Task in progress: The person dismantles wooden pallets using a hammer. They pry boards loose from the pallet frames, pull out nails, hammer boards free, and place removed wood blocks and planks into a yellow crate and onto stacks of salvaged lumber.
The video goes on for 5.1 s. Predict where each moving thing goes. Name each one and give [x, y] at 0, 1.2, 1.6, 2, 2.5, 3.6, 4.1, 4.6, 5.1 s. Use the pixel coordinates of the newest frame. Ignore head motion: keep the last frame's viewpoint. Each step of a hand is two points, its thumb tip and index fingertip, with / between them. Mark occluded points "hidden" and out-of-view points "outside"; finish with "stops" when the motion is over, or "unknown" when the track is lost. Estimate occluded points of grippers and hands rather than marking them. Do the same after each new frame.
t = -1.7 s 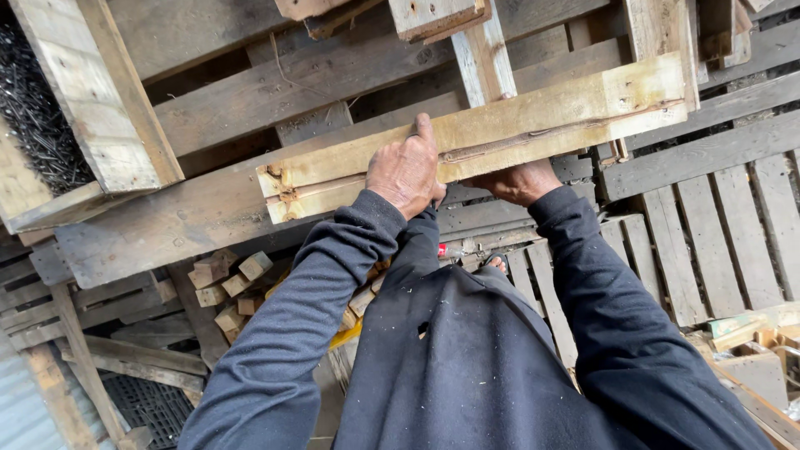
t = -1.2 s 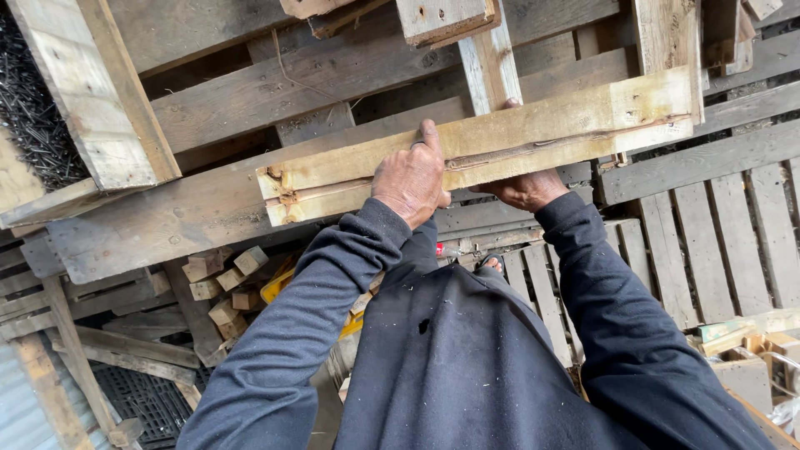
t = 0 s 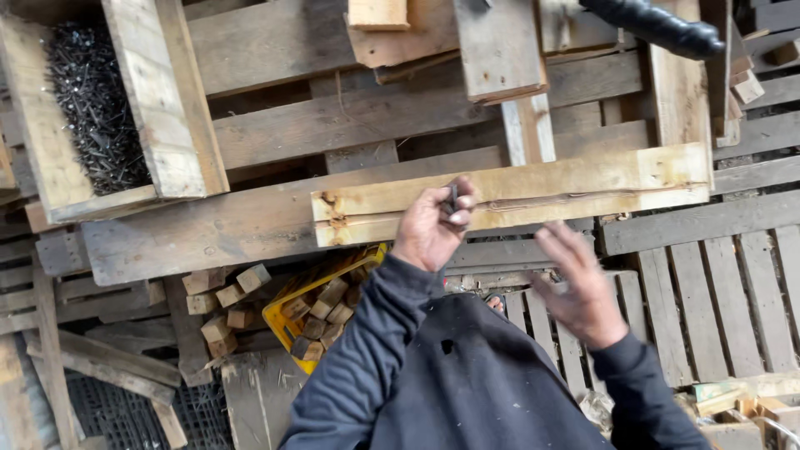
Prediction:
claw hammer with black grip: [631, 15] [598, 272] [564, 289] [571, 273] [557, 273] [578, 257] [626, 256] [723, 259] [682, 234]
handful of nails: [451, 199] [468, 219] [467, 242] [489, 229] [491, 185] [464, 155] [459, 155] hidden hidden
left hand: [446, 187]/[459, 180] [456, 199]/[466, 204] [456, 220]/[467, 225] [490, 204]/[493, 220] [516, 188]/[514, 183] [471, 153]/[475, 145] [468, 150]/[470, 145] [474, 149]/[475, 136] [476, 145]/[475, 134]
right hand: [527, 276]/[543, 227] [566, 335]/[568, 316] [543, 349]/[545, 337] [545, 332]/[546, 322] [535, 328]/[538, 317] [566, 318]/[557, 320] [606, 333]/[584, 327] [670, 342]/[645, 337] [643, 312]/[625, 311]

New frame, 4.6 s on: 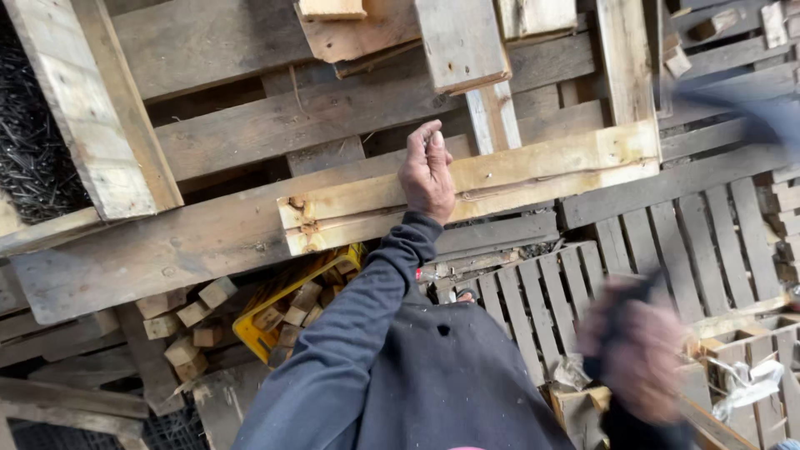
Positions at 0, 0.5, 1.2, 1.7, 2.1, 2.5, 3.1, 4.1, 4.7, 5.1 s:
claw hammer with black grip: [675, 225] [639, 205] [529, 233] [511, 242] [501, 248] [496, 260] [504, 251] [529, 268] [555, 254] [543, 249]
handful of nails: hidden hidden [438, 125] [416, 199] [417, 204] [407, 197] [420, 195] hidden hidden hidden
left hand: [439, 137]/[439, 124] [441, 134]/[439, 122] [442, 128]/[447, 113] [406, 172]/[412, 177] [419, 184]/[422, 189] [429, 196]/[423, 190] [441, 195]/[439, 185] [467, 205]/[463, 191] [463, 200]/[462, 185] [407, 153]/[409, 148]
right hand: [635, 306]/[612, 304] [610, 281]/[592, 282] [530, 281]/[526, 284] [511, 284]/[510, 287] [501, 294]/[501, 293] [497, 306]/[503, 294] [504, 296]/[506, 294] [526, 323]/[521, 315] [555, 316]/[544, 309] [560, 300]/[557, 307]

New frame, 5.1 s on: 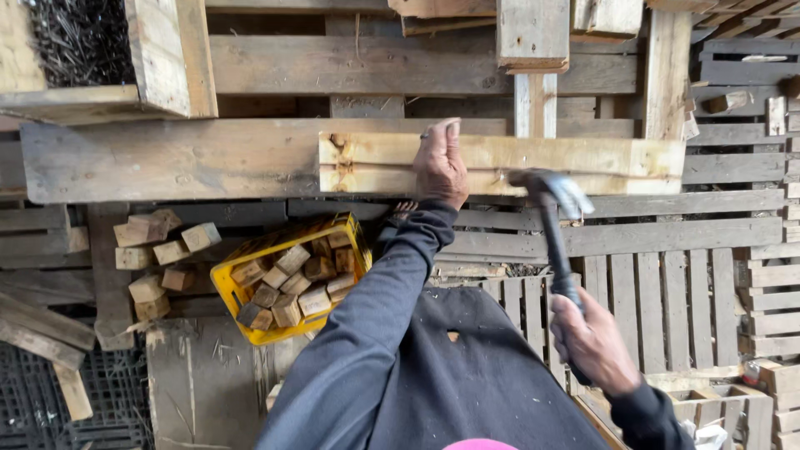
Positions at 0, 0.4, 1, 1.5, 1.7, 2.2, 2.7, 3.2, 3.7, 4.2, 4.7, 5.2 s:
claw hammer with black grip: [555, 250] [740, 338] [550, 247] [579, 277] [734, 227] [594, 227] [547, 247] [511, 285] [496, 287] [460, 127] [420, 96] [420, 96]
left hand: [454, 125]/[455, 122] [451, 125]/[452, 121] [447, 122]/[447, 115] [447, 118]/[447, 112] [452, 114]/[451, 110] [446, 120]/[447, 117] [443, 115]/[444, 110] [449, 104]/[448, 108] [442, 107]/[442, 91] [325, 189]/[294, 154] [355, 194]/[337, 145] [366, 182]/[341, 134]
right hand: [563, 299]/[556, 308] [664, 320]/[632, 308] [575, 292]/[573, 302] [563, 286]/[557, 296] [674, 303]/[652, 311] [594, 290]/[582, 302] [540, 294]/[532, 301] [561, 320]/[570, 296] [543, 318]/[551, 284] [501, 186]/[517, 156] [407, 184]/[400, 129] [380, 193]/[350, 119]

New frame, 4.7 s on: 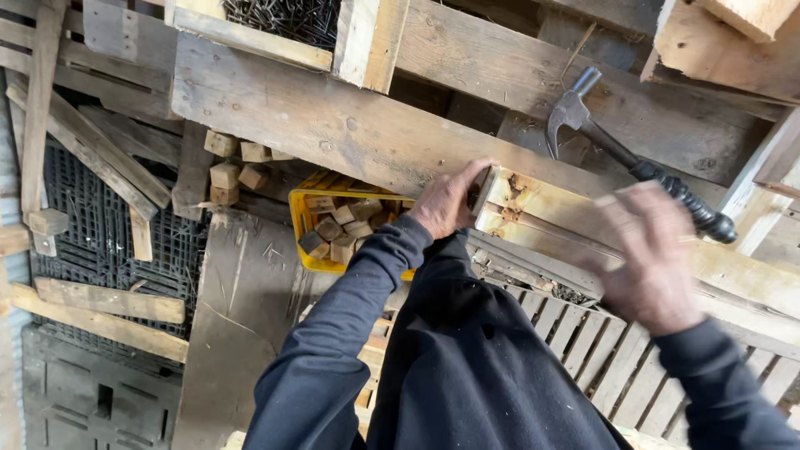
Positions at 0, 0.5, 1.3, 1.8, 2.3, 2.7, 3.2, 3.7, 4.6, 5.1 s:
claw hammer with black grip: [625, 157] [625, 157] [625, 157] [625, 157] [625, 157] [625, 157] [625, 157] [625, 157] [623, 144] [613, 120]
pale split wooden plank: [685, 265] [680, 256] [682, 268] [692, 258] [683, 258] [678, 250] [678, 251] [677, 252] [704, 266] [704, 266]
left hand: [485, 211]/[492, 157] [504, 206]/[504, 149] [492, 219]/[480, 196] [492, 201]/[477, 190] [487, 204]/[472, 192] [487, 208]/[478, 197] [487, 209]/[479, 201] [484, 211]/[483, 202] [470, 199]/[486, 195] [465, 218]/[480, 220]
right hand: [569, 252]/[597, 196] [525, 237]/[537, 156] [525, 308]/[529, 271] [521, 210]/[521, 188] [511, 210]/[515, 184] [520, 214]/[515, 195] [520, 217]/[514, 196] [529, 219]/[513, 200] [622, 180]/[657, 148] [618, 149]/[657, 151]

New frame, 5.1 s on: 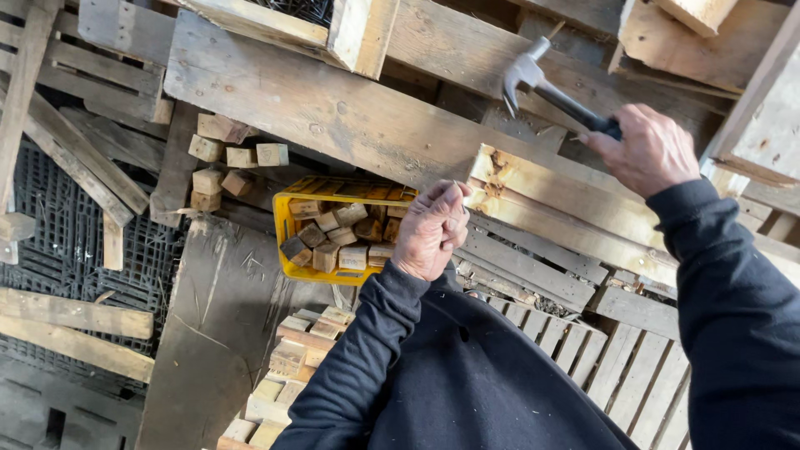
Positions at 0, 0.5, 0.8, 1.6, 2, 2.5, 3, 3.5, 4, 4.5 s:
claw hammer with black grip: [580, 112] [600, 269] [575, 296] [581, 296] [565, 294] [587, 294] [560, 273] outside [766, 418] hidden
left hand: [450, 193]/[463, 196] [504, 195]/[503, 184] [525, 205]/[522, 195] [505, 192]/[514, 195] [514, 206]/[524, 196] [516, 203]/[519, 183] [450, 109]/[458, 118] [468, 112]/[460, 127] [468, 114]/[459, 121] [457, 116]/[452, 113]
right hand: [586, 140]/[619, 143] [584, 319]/[573, 297] [560, 336]/[557, 333] [570, 342]/[562, 343] [561, 342]/[557, 344] [572, 341]/[561, 338] [551, 313]/[547, 317] outside/[674, 407] outside/[755, 408] outside

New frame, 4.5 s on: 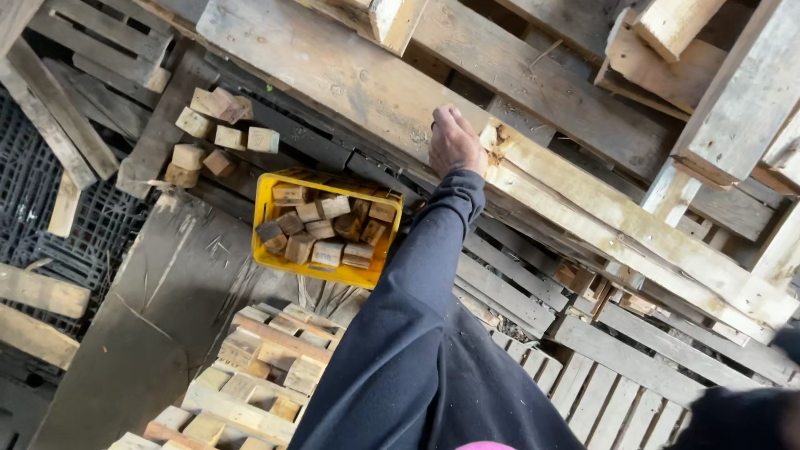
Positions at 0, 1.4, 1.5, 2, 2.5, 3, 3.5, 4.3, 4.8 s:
claw hammer with black grip: hidden [566, 260] [547, 253] [563, 236] [592, 227] [697, 295] [671, 277] [768, 312] [556, 230]
left hand: [458, 110]/[453, 109] [502, 143]/[500, 135] [509, 146]/[507, 134] [505, 154]/[509, 141] [501, 104]/[483, 130] [487, 98]/[479, 122] [477, 103]/[468, 116] [454, 107]/[450, 112] [450, 113]/[446, 113]
right hand: [782, 387]/[749, 362] [551, 298]/[543, 299] [540, 287]/[533, 294] [544, 278]/[544, 279] [559, 266]/[554, 262] [642, 293]/[612, 269] [623, 258]/[597, 260] [741, 290]/[704, 286] [544, 264]/[542, 272]

